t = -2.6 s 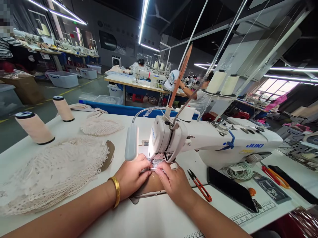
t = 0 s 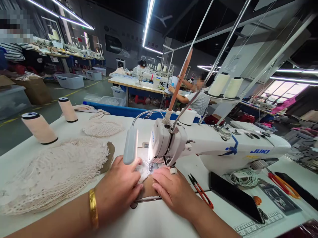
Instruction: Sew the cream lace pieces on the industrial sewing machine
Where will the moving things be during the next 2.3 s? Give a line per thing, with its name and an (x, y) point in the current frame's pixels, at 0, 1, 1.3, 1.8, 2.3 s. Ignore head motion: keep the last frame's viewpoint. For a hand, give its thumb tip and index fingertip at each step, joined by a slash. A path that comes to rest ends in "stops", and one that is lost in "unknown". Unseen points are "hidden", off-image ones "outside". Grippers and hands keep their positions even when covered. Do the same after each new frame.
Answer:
left hand: (140, 178)/(133, 187) (147, 178)/(146, 187) (146, 176)/(147, 184) (144, 181)/(150, 187) (145, 171)/(147, 177)
right hand: (156, 183)/(151, 181) (159, 181)/(155, 187) (159, 180)/(153, 183) (160, 183)/(152, 186) (157, 179)/(151, 169)

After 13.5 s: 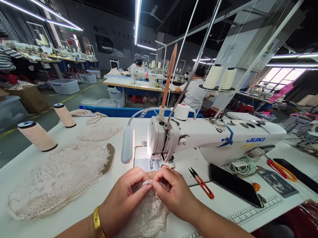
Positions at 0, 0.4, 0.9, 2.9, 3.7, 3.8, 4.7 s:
cream lace piece: (148, 208) (148, 209) (149, 203) (152, 174) (153, 175) (153, 176) (151, 172)
left hand: (152, 182)/(146, 193) (148, 177)/(148, 183) (147, 179)/(153, 182) (143, 175)/(148, 177) (157, 181)/(152, 188) (157, 180)/(152, 189) (153, 182)/(152, 192)
right hand: (154, 183)/(156, 186) (155, 177)/(154, 178) (158, 177)/(151, 182) (160, 171)/(157, 177) (161, 171)/(158, 176) (161, 172)/(158, 177) (157, 183)/(161, 189)

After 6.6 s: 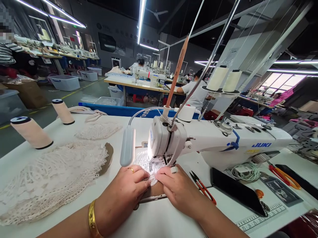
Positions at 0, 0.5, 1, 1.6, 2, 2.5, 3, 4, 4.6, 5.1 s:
cream lace piece: (149, 168) (148, 164) (146, 161) (143, 191) (147, 191) (153, 188) (153, 181) (151, 169) (146, 158) (143, 155)
left hand: (144, 180)/(149, 191) (142, 179)/(151, 189) (145, 172)/(149, 179) (143, 173)/(141, 182) (143, 178)/(147, 184) (146, 185)/(150, 191) (145, 177)/(149, 179) (139, 182)/(141, 197) (146, 173)/(150, 178) (142, 175)/(141, 168)
right hand: (168, 182)/(157, 184) (168, 184)/(157, 186) (167, 178)/(154, 175) (156, 189)/(146, 186) (162, 188)/(152, 192) (166, 185)/(159, 192) (168, 181)/(159, 183) (166, 184)/(153, 185) (168, 176)/(155, 172) (165, 178)/(154, 177)

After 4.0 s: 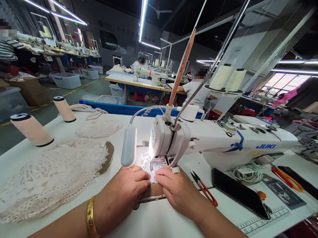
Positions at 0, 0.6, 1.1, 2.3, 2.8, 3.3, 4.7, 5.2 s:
cream lace piece: (152, 169) (146, 158) (143, 154) (141, 192) (143, 190) (145, 191) (150, 180) (151, 182)
left hand: (140, 182)/(142, 197) (146, 172)/(151, 177) (142, 174)/(142, 167) (151, 183)/(145, 187) (152, 183)/(148, 193) (152, 183)/(145, 195) (148, 182)/(149, 193) (150, 180)/(149, 188)
right hand: (166, 184)/(154, 185) (169, 176)/(156, 172) (165, 178)/(154, 176) (153, 186)/(157, 190) (149, 189)/(152, 181) (155, 184)/(152, 182) (157, 175)/(155, 179) (159, 180)/(153, 183)

